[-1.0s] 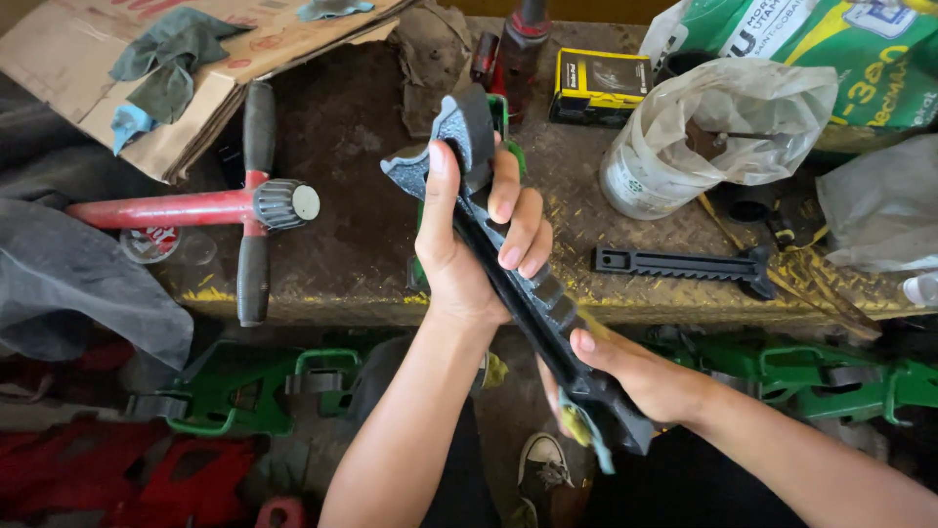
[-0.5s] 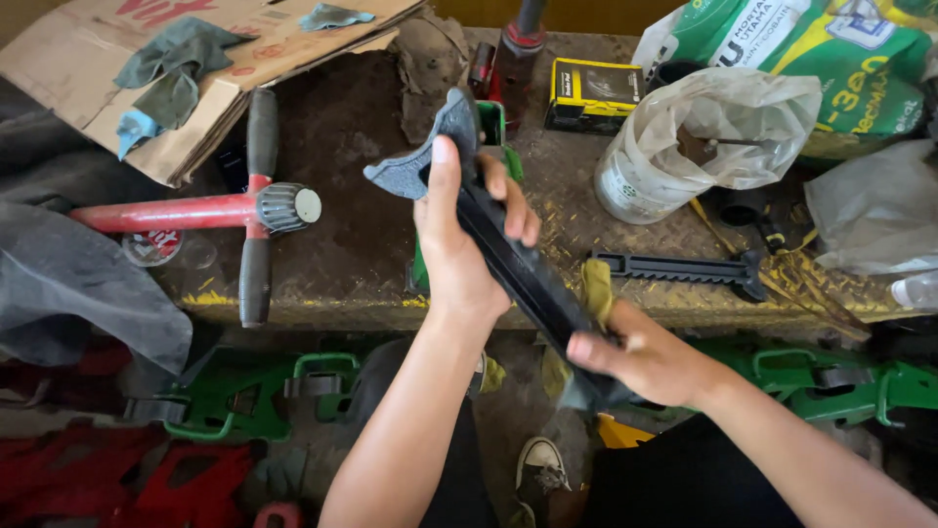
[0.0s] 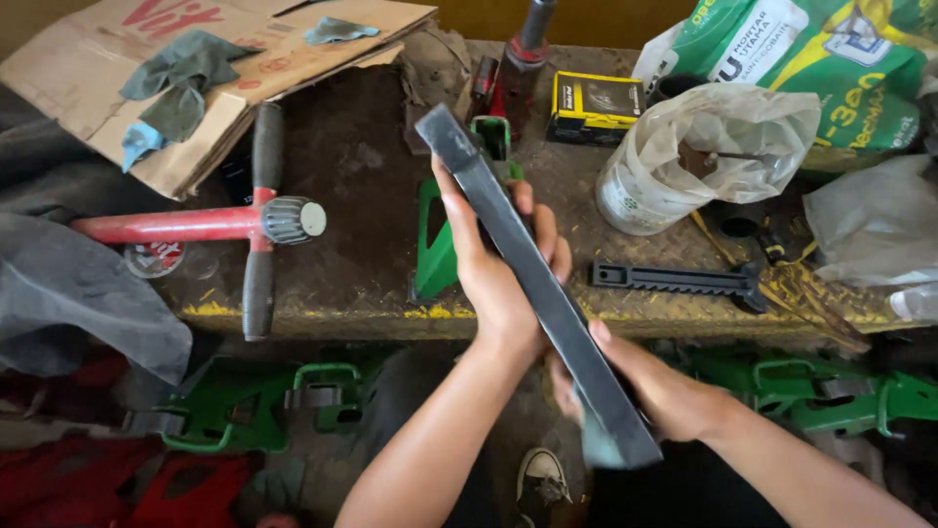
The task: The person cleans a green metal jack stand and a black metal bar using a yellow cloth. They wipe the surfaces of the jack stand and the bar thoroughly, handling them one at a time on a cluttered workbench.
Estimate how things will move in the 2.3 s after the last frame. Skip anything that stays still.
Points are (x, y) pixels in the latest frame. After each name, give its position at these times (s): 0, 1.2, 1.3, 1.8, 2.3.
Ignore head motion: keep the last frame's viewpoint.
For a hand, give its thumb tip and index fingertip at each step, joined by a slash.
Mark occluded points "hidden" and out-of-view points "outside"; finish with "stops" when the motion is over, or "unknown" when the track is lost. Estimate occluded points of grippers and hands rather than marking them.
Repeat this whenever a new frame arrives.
black metal ratchet bar: (536, 287) (663, 389) (669, 393) (628, 376) (615, 291)
yellow cloth: (598, 437) (707, 340) (734, 326) (777, 219) (643, 327)
left hand: (442, 197)/(439, 144) (632, 284)/(675, 233) (668, 297)/(684, 242) (685, 280)/(651, 219) (642, 213)/(586, 178)
right hand: (604, 321)/(569, 372) (663, 311)/(680, 298) (700, 294)/(706, 294) (764, 199)/(729, 214) (604, 346)/(596, 348)

